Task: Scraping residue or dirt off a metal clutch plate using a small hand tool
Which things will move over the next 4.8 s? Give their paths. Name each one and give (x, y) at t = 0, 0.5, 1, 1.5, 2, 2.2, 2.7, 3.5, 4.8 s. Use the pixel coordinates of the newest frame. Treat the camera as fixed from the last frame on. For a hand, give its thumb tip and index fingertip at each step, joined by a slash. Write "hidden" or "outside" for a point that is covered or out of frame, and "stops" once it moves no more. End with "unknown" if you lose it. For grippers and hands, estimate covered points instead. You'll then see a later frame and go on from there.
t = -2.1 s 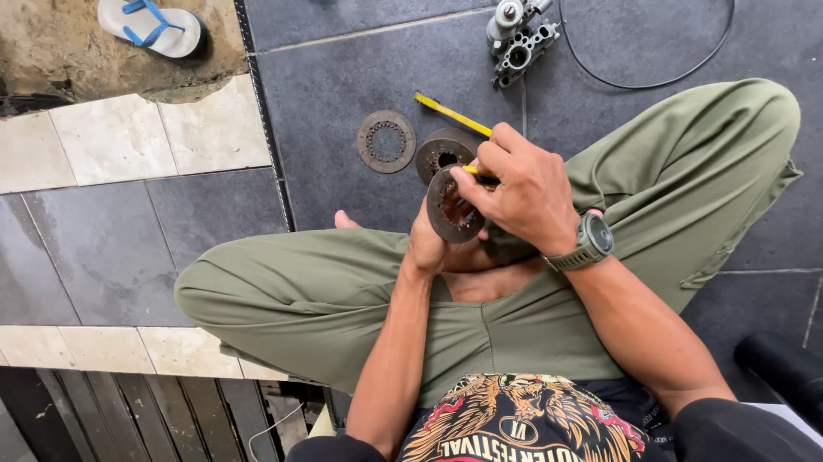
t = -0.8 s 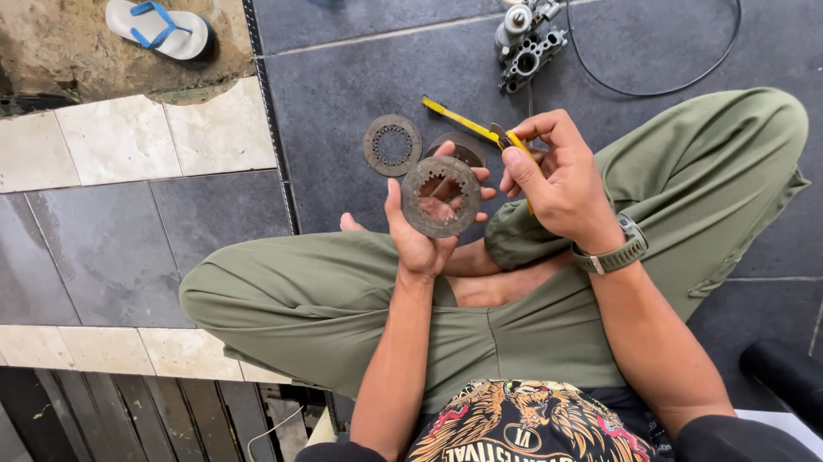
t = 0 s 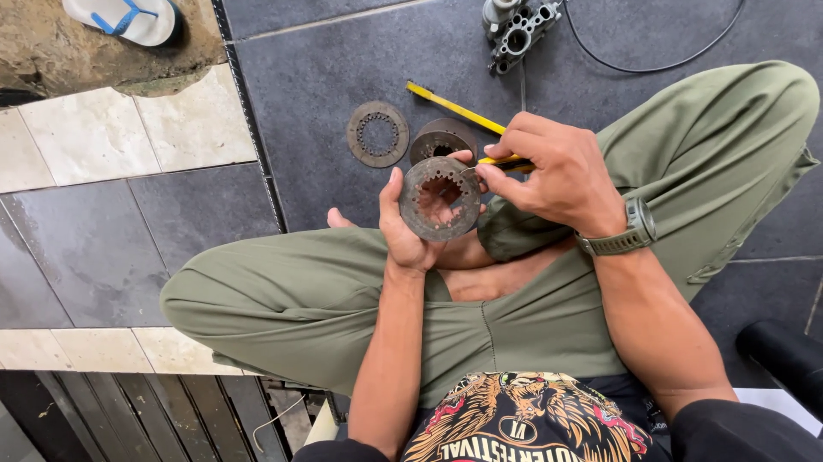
small yellow-handled knife: (507, 160) (493, 162) stops
right hand: (482, 164)/(496, 161) (475, 162)/(496, 162) (466, 169)/(492, 165) (467, 168)/(493, 167) (471, 168)/(498, 169) (473, 162)/(501, 163) stops

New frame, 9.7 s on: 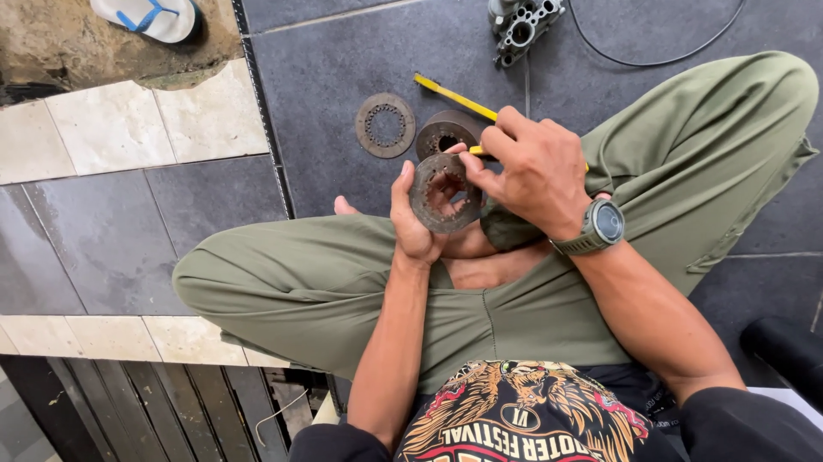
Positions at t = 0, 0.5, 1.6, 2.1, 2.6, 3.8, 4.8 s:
small yellow-handled knife: (489, 151) (488, 152) (489, 150) (476, 159) (474, 157) (461, 173) (459, 174)
left hand: (399, 162)/(460, 140) (398, 161)/(460, 139) (411, 167)/(453, 135) (404, 186)/(440, 145) stops
right hand: (466, 152)/(496, 156) (468, 152)/(495, 155) (466, 153)/(493, 154) (455, 164)/(481, 165) (453, 160)/(482, 164) (439, 171)/(469, 177) (438, 174)/(464, 178)

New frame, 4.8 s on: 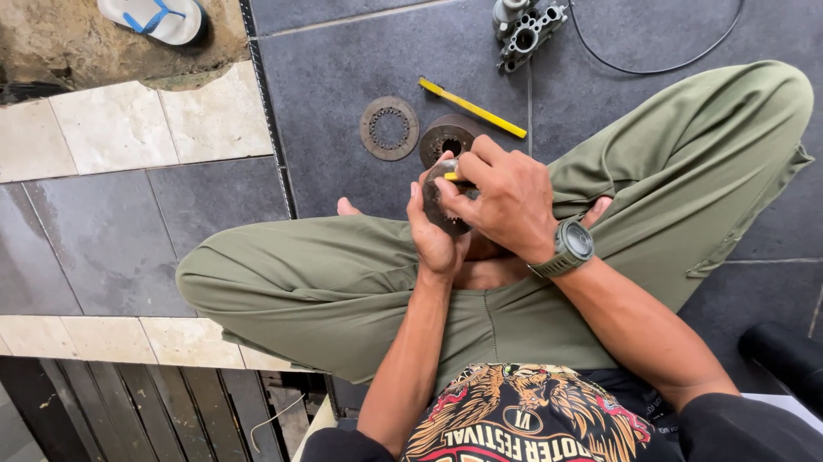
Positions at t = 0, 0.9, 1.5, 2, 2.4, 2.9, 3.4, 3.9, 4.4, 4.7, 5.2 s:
round toothed metal clutch plate: (451, 198) (441, 184) (452, 187) (465, 191) (436, 184) (432, 186) (436, 187) (445, 193) stops
small yellow-handled knife: (463, 178) (492, 167) (498, 156) (501, 143) (493, 156) (447, 185) (450, 204) (447, 197) (451, 188) (452, 194) (451, 201)
left hand: (411, 189)/(444, 155) (407, 183)/(407, 144) (398, 175)/(427, 127) (380, 176)/(439, 137) (387, 177)/(418, 127) (391, 173)/(420, 132) (399, 169)/(430, 131) (412, 171)/(444, 139) stops
right hand: (443, 177)/(468, 182) (467, 182)/(481, 185) (474, 172)/(477, 170) (476, 141)/(479, 143) (469, 166)/(468, 149) (439, 190)/(431, 171) (432, 208)/(445, 195) (432, 199)/(453, 197) (439, 185)/(464, 191) (439, 191)/(464, 197) (435, 197)/(462, 201)

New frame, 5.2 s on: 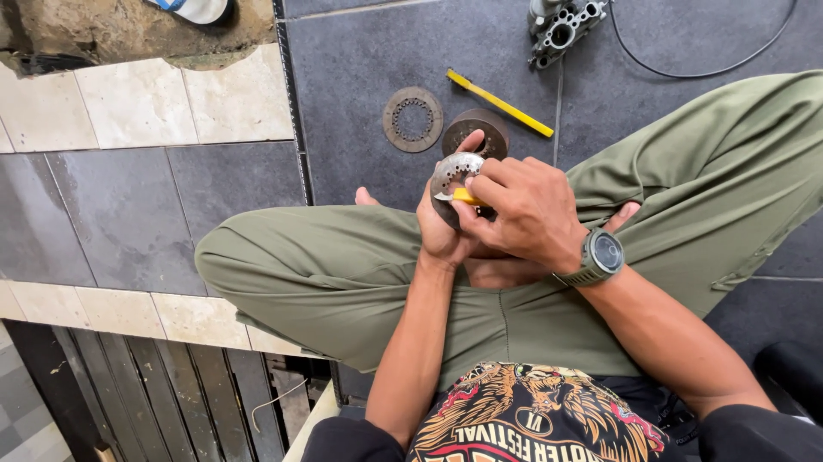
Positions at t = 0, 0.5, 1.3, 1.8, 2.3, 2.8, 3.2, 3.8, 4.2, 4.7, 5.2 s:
small yellow-handled knife: (471, 196) (471, 196) (469, 197) (475, 181) (481, 172) (481, 172) (482, 177) (484, 172) (477, 182) (498, 164) (478, 178)
left hand: (432, 164)/(470, 131) (434, 166)/(474, 139) (436, 167)/(476, 140) (436, 168)/(469, 134) (437, 172)/(469, 142) (448, 177)/(465, 138) (453, 179)/(469, 139) (451, 179)/(465, 139) (401, 178)/(461, 134) (420, 174)/(468, 130) (415, 175)/(463, 131)
right hand: (454, 192)/(481, 197) (456, 193)/(481, 197) (456, 194)/(482, 200) (461, 182)/(485, 188) (466, 168)/(490, 175) (460, 169)/(489, 176) (460, 174)/(488, 179) (462, 170)/(492, 174) (458, 179)/(485, 183) (475, 162)/(496, 153) (461, 177)/(488, 182)

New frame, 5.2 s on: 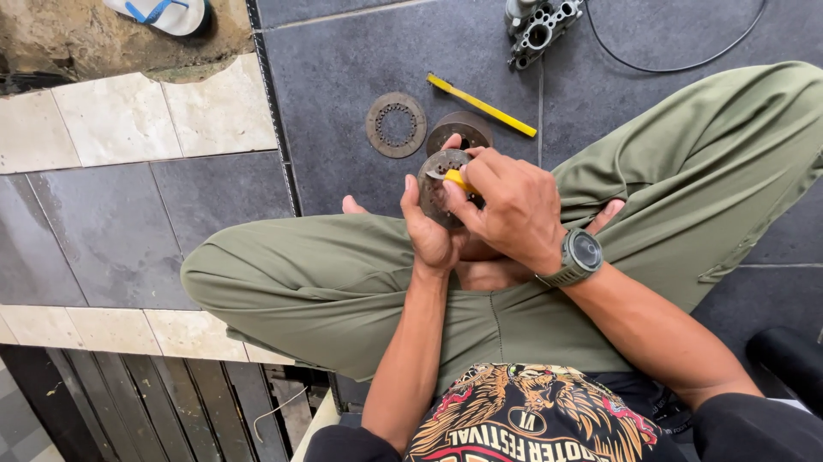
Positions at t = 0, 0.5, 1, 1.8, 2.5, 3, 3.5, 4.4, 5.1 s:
small yellow-handled knife: (462, 181) (462, 180) (466, 174) (466, 170) (462, 172) (463, 169) (498, 142) (446, 184) (452, 186)
left hand: (401, 180)/(447, 135) (400, 181)/(443, 138) (404, 183)/(444, 140) (413, 187)/(437, 135) (411, 189)/(436, 136) (412, 190)/(436, 137) (415, 171)/(427, 135) (399, 168)/(432, 126) (417, 174)/(437, 133)
right hand: (444, 180)/(472, 184) (447, 179)/(474, 186) (450, 175)/(476, 182) (449, 171)/(477, 179) (447, 172)/(475, 181) (447, 172)/(475, 178) (474, 153)/(485, 132) (441, 189)/(447, 182) (436, 185)/(461, 192)

